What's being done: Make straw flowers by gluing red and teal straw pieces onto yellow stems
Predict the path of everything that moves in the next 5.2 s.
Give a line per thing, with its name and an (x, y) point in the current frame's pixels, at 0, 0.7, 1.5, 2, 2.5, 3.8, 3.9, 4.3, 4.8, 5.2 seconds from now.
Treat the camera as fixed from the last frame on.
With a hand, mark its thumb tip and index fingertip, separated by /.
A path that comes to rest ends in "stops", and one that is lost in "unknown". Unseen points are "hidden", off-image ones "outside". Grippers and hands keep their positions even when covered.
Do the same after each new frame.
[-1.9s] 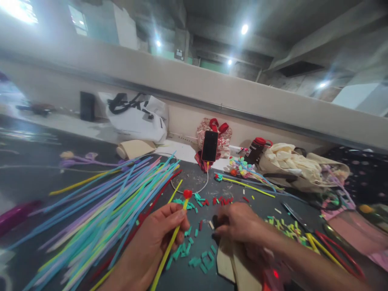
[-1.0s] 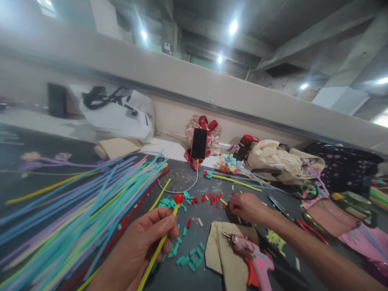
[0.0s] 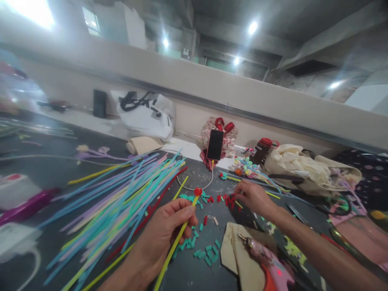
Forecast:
yellow stem with red flower tip: (176, 241) (168, 244) (175, 238) (175, 239) (176, 246) outside outside outside outside outside
bunch of short red straw pieces: (226, 200) (209, 201) (227, 199) (225, 197) (227, 199) (232, 202) stops
left hand: (197, 206)/(192, 216) (191, 203)/(187, 214) (194, 205)/(190, 215) (195, 205)/(190, 216) (198, 210)/(193, 219) (202, 223)/(198, 225) (201, 222)/(197, 223) (202, 224)/(199, 224) (207, 229)/(203, 229) (221, 255)/(215, 255)
right hand: (238, 195)/(235, 196) (216, 197)/(213, 197) (230, 192)/(225, 192) (231, 196)/(232, 202) (235, 209)/(237, 213) (224, 243)/(222, 246) (223, 244)/(221, 246) (260, 274)/(249, 260) outside outside

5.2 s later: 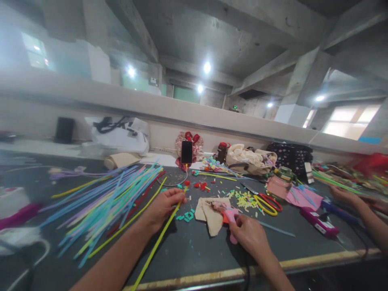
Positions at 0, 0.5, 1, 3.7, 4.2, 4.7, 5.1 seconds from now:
yellow stem with red flower tip: (161, 237) (185, 249) (186, 239) (191, 228) (187, 234) (155, 242) (144, 249)
pink hot glue gun: (229, 215) (235, 211) (246, 191) hidden (236, 209) (227, 212) (225, 213)
left hand: (188, 197)/(186, 200) (215, 230)/(215, 233) (210, 212)/(209, 214) (194, 201)/(193, 207) (190, 197)/(188, 202) (172, 191)/(169, 193) (167, 193)/(165, 194)
right hand: (234, 223)/(237, 233) (240, 217)/(242, 229) (247, 205)/(244, 201) unknown

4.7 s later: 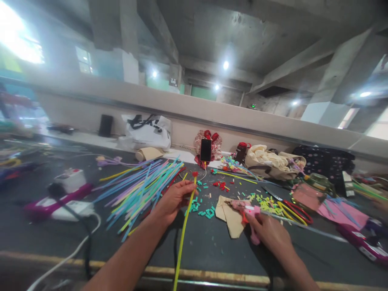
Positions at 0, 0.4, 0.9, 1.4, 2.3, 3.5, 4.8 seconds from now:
yellow stem with red flower tip: (183, 231) (174, 236) (175, 239) (177, 236) (182, 232) stops
left hand: (197, 186)/(194, 187) (192, 187)/(190, 188) (200, 194)/(197, 200) (201, 196)/(199, 199) (203, 196)/(200, 206) (204, 198)/(199, 207) (205, 205)/(200, 209)
right hand: (248, 214)/(257, 231) (225, 213)/(223, 219) (206, 209)/(204, 211) (206, 200)/(205, 201) (201, 198)/(204, 204) (206, 205)/(203, 205) (214, 198)/(212, 201)

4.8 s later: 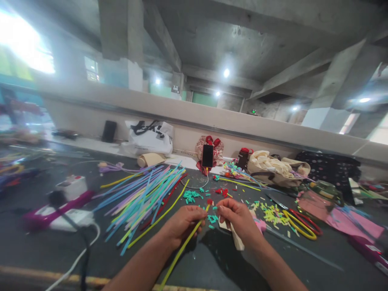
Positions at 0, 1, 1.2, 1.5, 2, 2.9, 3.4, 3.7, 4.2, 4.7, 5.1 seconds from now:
yellow stem with red flower tip: (184, 246) (191, 246) (191, 246) (195, 245) (194, 243) (181, 250) (175, 253) stops
short teal straw piece: (215, 208) (209, 213) (208, 212) (211, 205) (211, 208) (209, 209) (213, 217) stops
left hand: (209, 214)/(204, 218) (212, 211)/(206, 218) (211, 211)/(206, 215) (211, 210)/(207, 216) (212, 210)/(208, 216) (210, 210)/(207, 218) (210, 222)/(207, 228) (210, 231)/(209, 237) stops
right hand: (218, 207)/(216, 210) (208, 221)/(206, 216) (213, 221)/(209, 217) (212, 215)/(211, 212) (211, 209)/(210, 214) (210, 209)/(210, 214) (230, 207)/(228, 211) (226, 217)/(229, 221) (224, 218)/(227, 223) (221, 220)/(223, 224) (221, 220)/(223, 226)

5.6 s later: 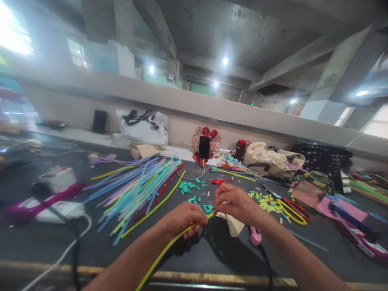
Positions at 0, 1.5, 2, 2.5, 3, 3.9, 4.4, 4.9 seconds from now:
yellow stem with red flower tip: (172, 242) (187, 231) (187, 230) (186, 230) (184, 226) (198, 229) stops
short teal straw piece: (209, 209) (214, 200) (215, 200) (214, 199) hidden hidden hidden hidden
left hand: (204, 221)/(205, 225) (208, 204)/(207, 210) (210, 204)/(209, 210) (211, 203)/(206, 210) (199, 194)/(201, 197) (197, 193)/(201, 195) (199, 194)/(201, 198) (202, 197)/(202, 197)
right hand: (215, 209)/(216, 214) (210, 204)/(213, 194) (208, 205)/(212, 194) (209, 202)/(212, 195) (196, 206)/(194, 213) (194, 206)/(190, 216) (195, 207)/(189, 214) (197, 203)/(195, 216)

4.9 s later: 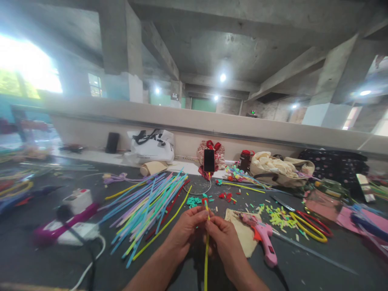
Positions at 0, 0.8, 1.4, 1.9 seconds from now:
yellow stem with red flower tip: (207, 246) (186, 258) (216, 259) (220, 253)
pink hot glue gun: (262, 231) (260, 228) (262, 229) (287, 207)
left hand: (210, 213)/(210, 213) (211, 215)/(210, 218) (254, 233)/(250, 239) (250, 229)/(245, 230)
right hand: (205, 219)/(204, 233) (256, 223)/(256, 230) (262, 234)/(268, 246) (289, 216)/(286, 220)

